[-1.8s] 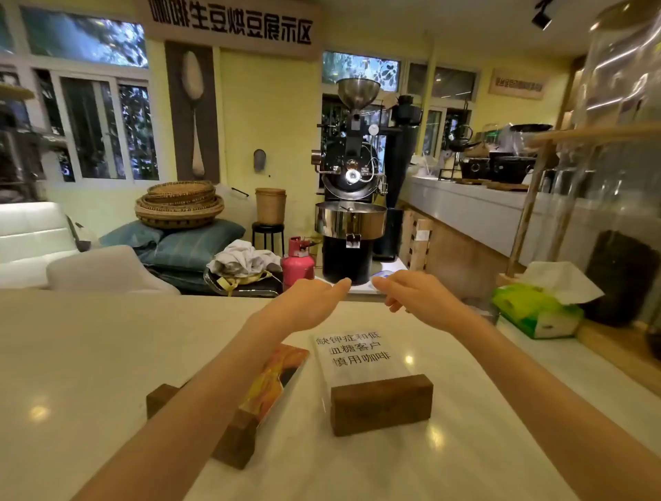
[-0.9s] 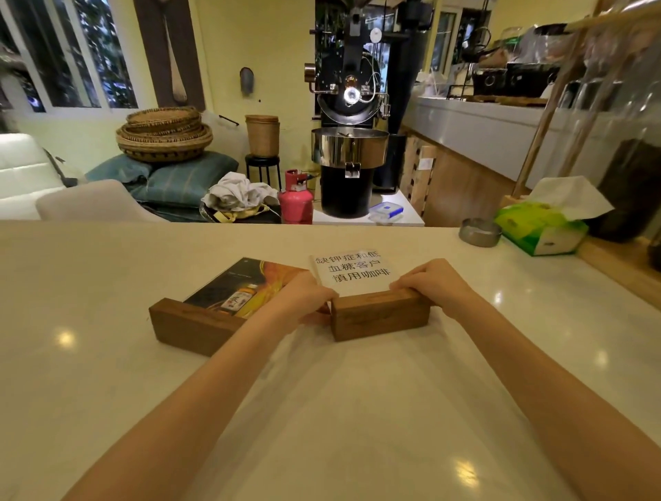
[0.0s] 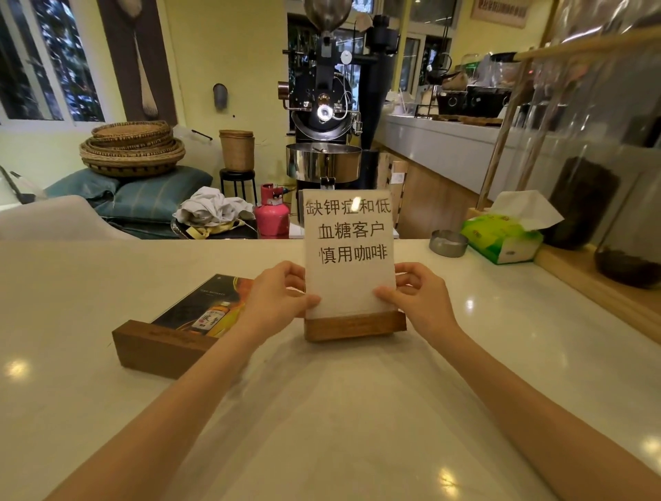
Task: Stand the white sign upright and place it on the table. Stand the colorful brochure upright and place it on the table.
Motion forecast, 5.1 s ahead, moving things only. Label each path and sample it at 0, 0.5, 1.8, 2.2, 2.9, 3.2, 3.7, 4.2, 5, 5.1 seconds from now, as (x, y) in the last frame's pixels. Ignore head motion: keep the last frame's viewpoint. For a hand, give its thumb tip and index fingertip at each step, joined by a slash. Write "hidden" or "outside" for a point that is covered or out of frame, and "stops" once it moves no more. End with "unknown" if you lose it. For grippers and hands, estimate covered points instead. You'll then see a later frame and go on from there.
white text sign with wooden base: (351, 264) (361, 269) (363, 271) (363, 271) (363, 271) (363, 271) (363, 271) (363, 271) (369, 272) (376, 273)
colorful brochure with wooden base: (196, 322) (196, 322) (196, 322) (194, 327) (200, 291) (200, 278) (213, 284) (219, 283) (232, 277) (241, 275)
left hand: (320, 298)/(309, 277) (320, 303)/(313, 288) (171, 280)/(175, 280) (163, 313)/(163, 319) (181, 303)/(179, 285) (186, 302)/(182, 284) (198, 305)/(194, 290) (218, 320)/(203, 259) (225, 321)/(198, 260) (234, 317)/(207, 259)
right hand: (375, 285)/(389, 266) (378, 298)/(398, 280) (243, 329)/(254, 339) (224, 335)/(231, 330) (235, 310)/(249, 296) (243, 308)/(253, 289) (257, 317)/(263, 295) (317, 333)/(320, 331) (387, 313)/(385, 280) (394, 315)/(392, 281)

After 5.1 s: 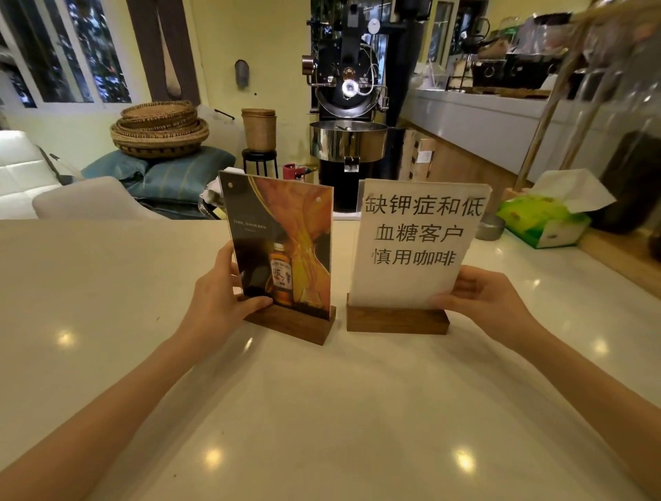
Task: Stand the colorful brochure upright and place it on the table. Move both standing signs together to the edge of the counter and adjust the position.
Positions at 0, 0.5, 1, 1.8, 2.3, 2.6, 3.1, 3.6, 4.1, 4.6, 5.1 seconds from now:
white text sign with wooden base: (413, 256) (501, 264) (600, 276) outside outside outside outside outside stops
colorful brochure with wooden base: (282, 256) (364, 243) (457, 234) (576, 227) (608, 230) (621, 232) (625, 227) (644, 222) (646, 221) (660, 218) (660, 218)
left hand: (272, 297)/(245, 240) (350, 282)/(331, 225) (439, 268)/(425, 218) (551, 255)/(544, 208) (577, 257)/(576, 205) (590, 259)/(588, 207) (616, 246)/(595, 212) (616, 269)/(606, 272) (618, 266)/(606, 266) (631, 263)/(610, 257) (637, 266)/(622, 269)
right hand: (432, 299)/(430, 265) (523, 314)/(521, 277) (624, 320)/(622, 291) outside outside outside outside outside outside outside outside

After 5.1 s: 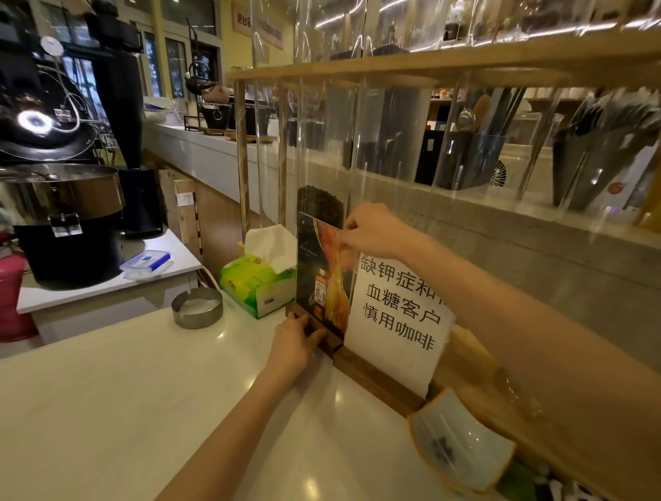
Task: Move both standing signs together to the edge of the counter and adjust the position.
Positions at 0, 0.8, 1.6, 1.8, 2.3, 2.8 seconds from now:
left hand: (327, 325)/(321, 326) (369, 381)/(369, 373) (358, 363)/(355, 352) (324, 343)/(316, 323) (326, 340)/(320, 321) (327, 341)/(322, 331)
right hand: (332, 232)/(345, 246) (376, 257)/(379, 263) (373, 259)/(383, 261) (348, 231)/(358, 236) (345, 231)/(345, 236) (346, 229)/(343, 234)

